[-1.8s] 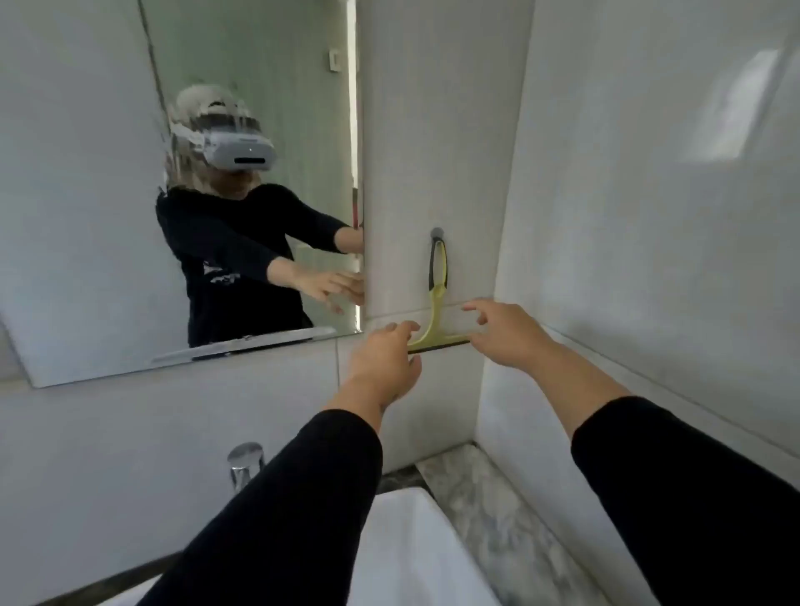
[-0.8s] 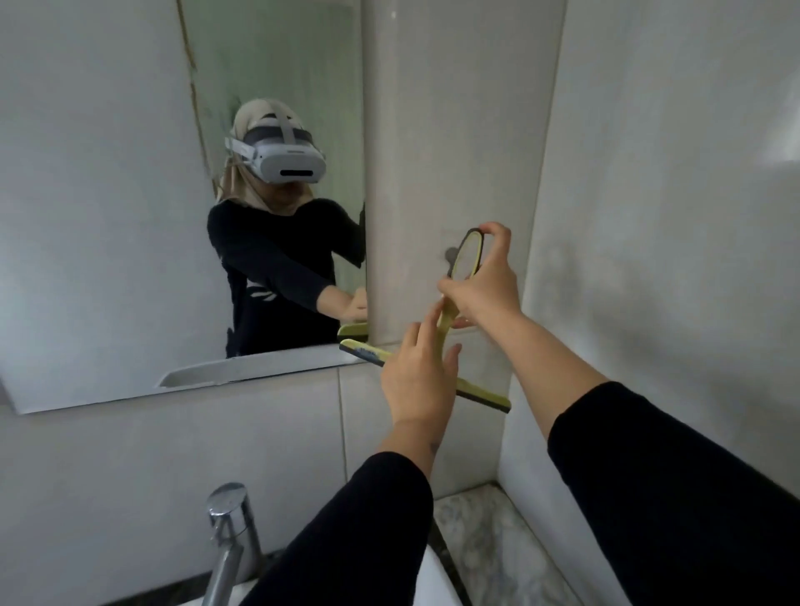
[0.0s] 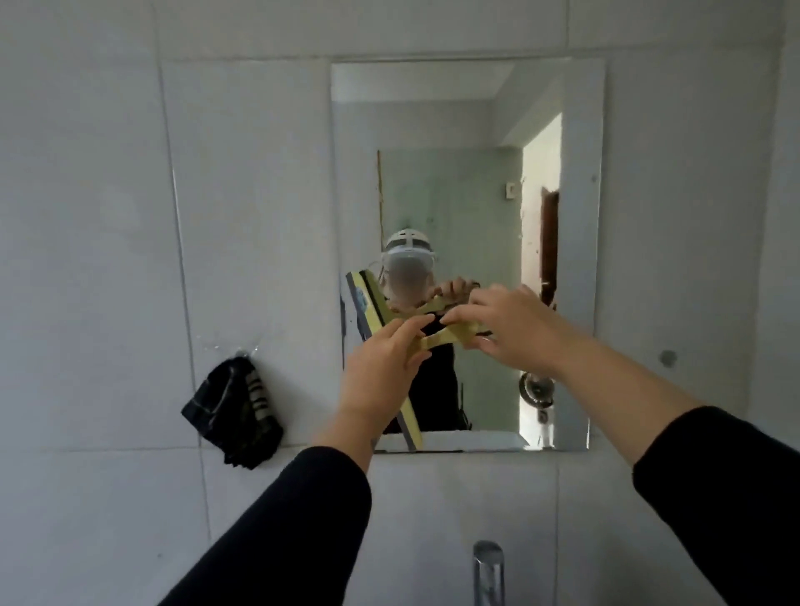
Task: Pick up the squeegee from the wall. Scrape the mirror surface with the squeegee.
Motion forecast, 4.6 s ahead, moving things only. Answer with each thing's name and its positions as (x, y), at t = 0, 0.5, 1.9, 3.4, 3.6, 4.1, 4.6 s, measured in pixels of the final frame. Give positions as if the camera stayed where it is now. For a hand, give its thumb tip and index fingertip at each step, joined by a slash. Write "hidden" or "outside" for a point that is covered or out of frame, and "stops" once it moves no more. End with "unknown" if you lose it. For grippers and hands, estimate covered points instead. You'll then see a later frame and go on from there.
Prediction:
yellow squeegee: (438, 339) (382, 126) (424, 121) (569, 124) (573, 128) (608, 130) (612, 183)
left hand: (427, 348)/(430, 315) (354, 274)/(338, 241) (424, 290)/(363, 239) (449, 307)/(409, 242) (451, 305)/(409, 241) (483, 308)/(473, 246) (489, 314)/(474, 247)
right hand: (460, 339)/(437, 312) (422, 132)/(380, 110) (430, 125)/(409, 113) (577, 127)/(540, 113) (578, 132)/(546, 118) (618, 135)/(582, 119) (627, 190)/(617, 188)

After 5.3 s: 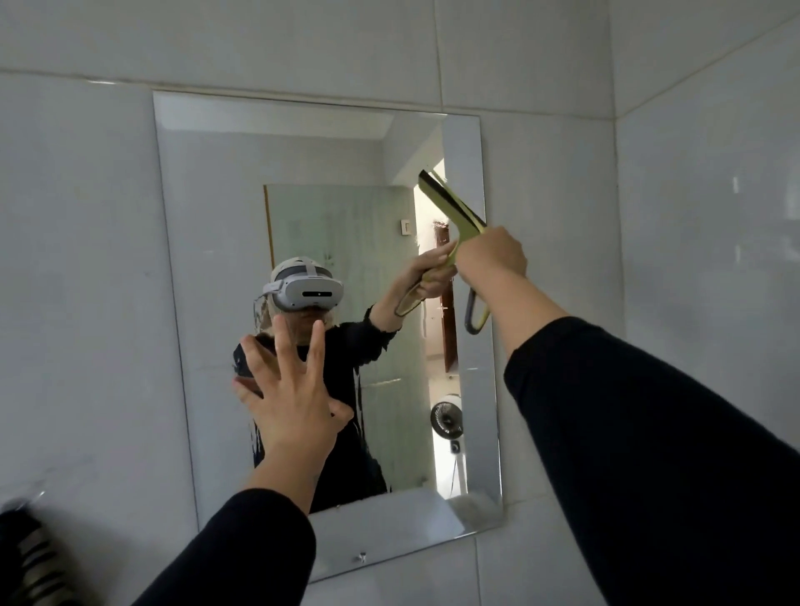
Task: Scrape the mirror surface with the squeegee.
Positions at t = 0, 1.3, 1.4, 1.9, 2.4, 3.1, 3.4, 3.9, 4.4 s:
yellow squeegee: (470, 241) (303, 321) (298, 327) (272, 383) (225, 348) (228, 349) (214, 359) (216, 366) (241, 360)
left hand: (345, 401)/(313, 319) (262, 438)/(200, 369) (257, 443)/(195, 376) (257, 463)/(192, 405) (254, 498)/(177, 438) (254, 496)/(171, 454) (256, 499)/(164, 454) (247, 513)/(166, 458) (219, 429)/(161, 343)
right hand: (475, 247)/(474, 252) (283, 325)/(305, 305) (279, 325)/(296, 307) (253, 388)/(263, 348) (230, 354)/(191, 321) (229, 355)/(181, 332) (217, 361)/(167, 350) (236, 359)/(171, 351) (253, 351)/(195, 344)

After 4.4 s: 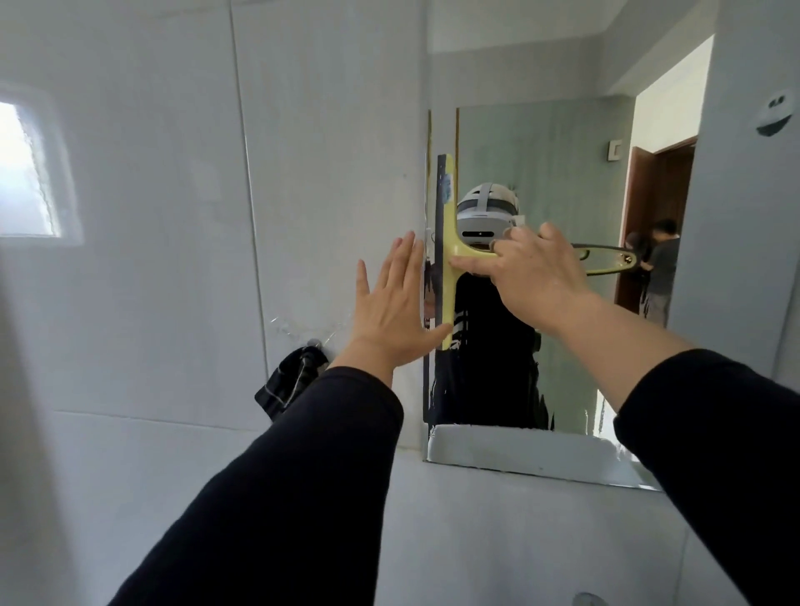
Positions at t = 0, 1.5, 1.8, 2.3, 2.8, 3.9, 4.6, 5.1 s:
yellow squeegee: (481, 259) (672, 274) (725, 284) outside (763, 378) (687, 414) (557, 409) (501, 404)
left hand: (454, 318)/(417, 235) (491, 318)/(497, 218) (522, 300)/(528, 209) (591, 303)/(610, 211) (591, 303)/(608, 206) (514, 307)/(525, 208) (448, 294)/(462, 231) (453, 283)/(462, 233)
right hand: (494, 251)/(443, 239) (682, 268)/(625, 245) (731, 286)/(680, 257) outside/(794, 260) (770, 380)/(776, 332) (700, 420)/(688, 394) (569, 406)/(566, 386) (507, 410)/(502, 379)

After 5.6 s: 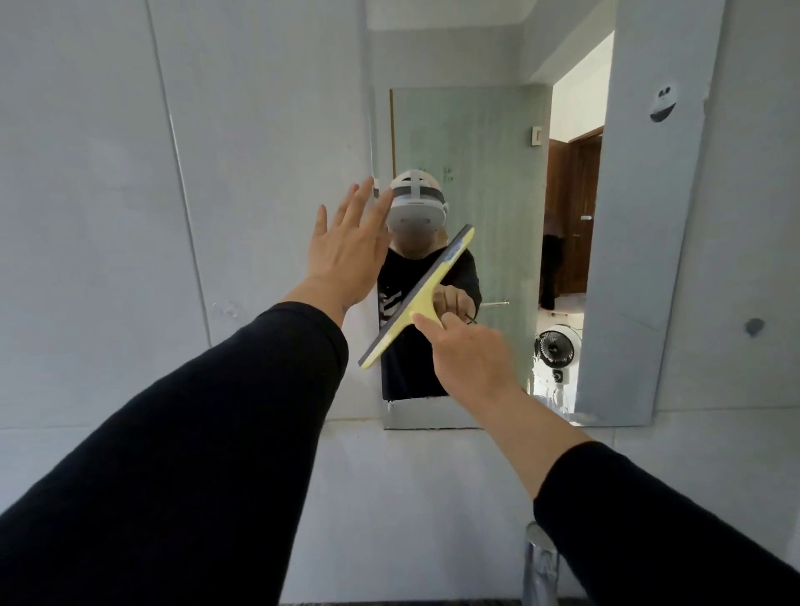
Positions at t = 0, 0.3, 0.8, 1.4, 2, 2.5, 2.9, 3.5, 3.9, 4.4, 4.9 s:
yellow squeegee: (436, 326) (425, 333) (439, 350) (497, 361) (599, 360) (609, 355) (611, 352) (737, 394) (706, 342) (649, 431) (555, 444)
left hand: (386, 227)/(384, 182) (385, 221)/(370, 185) (416, 242)/(383, 198) (446, 299)/(435, 236) (446, 324)/(438, 252) (507, 336)/(508, 258) (506, 339)/(507, 258) (507, 337)/(506, 258) (508, 321)/(507, 253) (509, 335)/(505, 255) (450, 342)/(449, 280)
right hand: (450, 358)/(425, 330) (442, 354)/(416, 334) (440, 354)/(413, 339) (524, 394)/(507, 391) (615, 363)/(561, 357) (656, 377)/(595, 340) (608, 365)/(592, 341) (736, 389)/(712, 360) (705, 340)/(701, 318) (652, 419)/(651, 406) (563, 440)/(560, 424)

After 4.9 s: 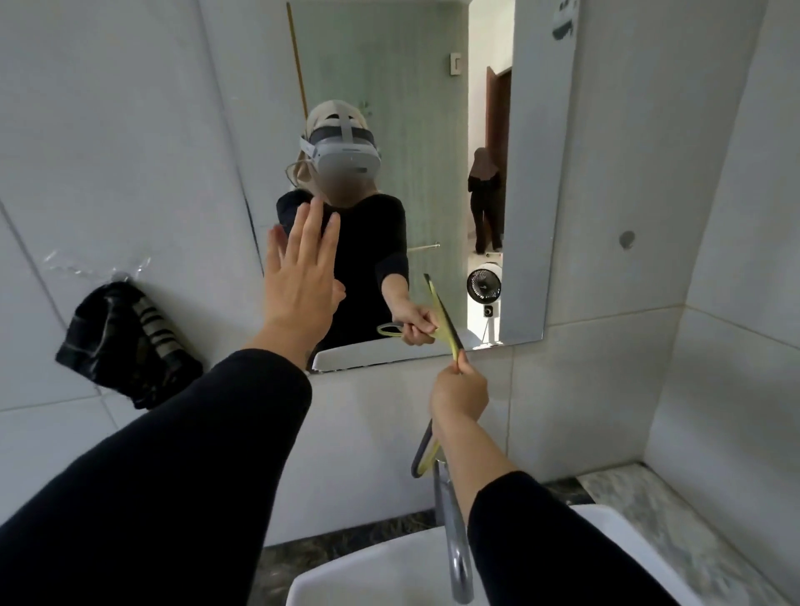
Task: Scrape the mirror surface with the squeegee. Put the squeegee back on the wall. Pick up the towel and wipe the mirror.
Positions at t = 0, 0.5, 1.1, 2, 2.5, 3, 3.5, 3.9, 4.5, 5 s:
yellow squeegee: (455, 369) (378, 391) (390, 418) (588, 308) (599, 321) (596, 335) (595, 326) (581, 329) stops
left hand: (341, 279)/(330, 211) (281, 273)/(285, 213) (316, 407)/(330, 363) (566, 336)/(584, 321) (591, 376)/(619, 349) (577, 375)/(608, 343) (580, 367)/(610, 337) (587, 371)/(602, 335) (414, 397)/(424, 380) (76, 356)/(90, 331)
right hand: (461, 363)/(460, 349) (365, 381)/(373, 363) (363, 439)/(357, 404) (615, 263)/(679, 190) (624, 270)/(650, 233) (610, 291)/(629, 254) (616, 285)/(636, 248) (616, 300)/(656, 259) (462, 386)/(451, 358) (158, 336)/(146, 313)

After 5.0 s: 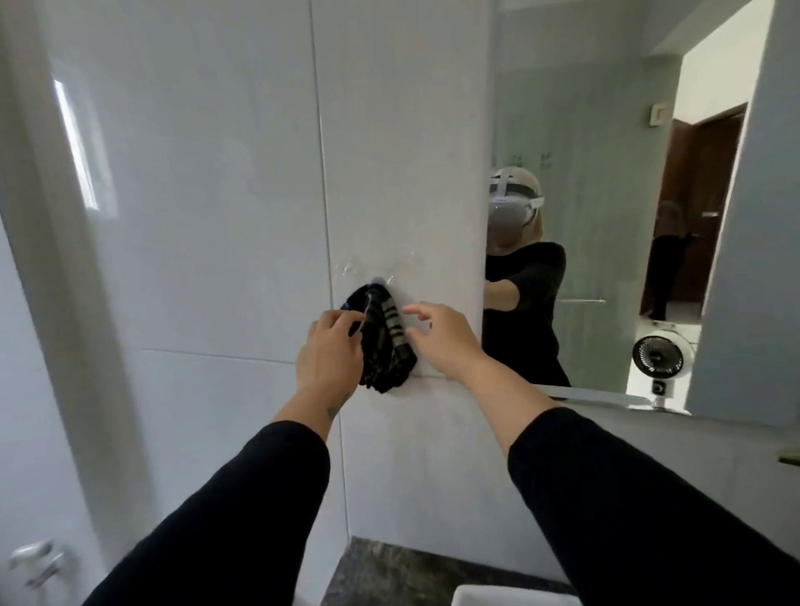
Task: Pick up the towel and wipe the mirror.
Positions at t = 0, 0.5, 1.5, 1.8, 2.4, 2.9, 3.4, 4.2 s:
dark plaid towel: (380, 337) (378, 330) (568, 73) (535, 60) (530, 71) outside outside (703, 91)
left hand: (355, 330)/(362, 314) (345, 306)/(351, 293) (559, 81)/(532, 22) (535, 82)/(496, 15) (505, 137)/(446, 90) (518, 144)/(472, 96) (573, 142)/(500, 100) (566, 141)/(501, 99)
right hand: (409, 327)/(401, 308) (407, 305)/(387, 288) outside outside (485, 49)/outside outside outside (673, 70)/(692, 8)

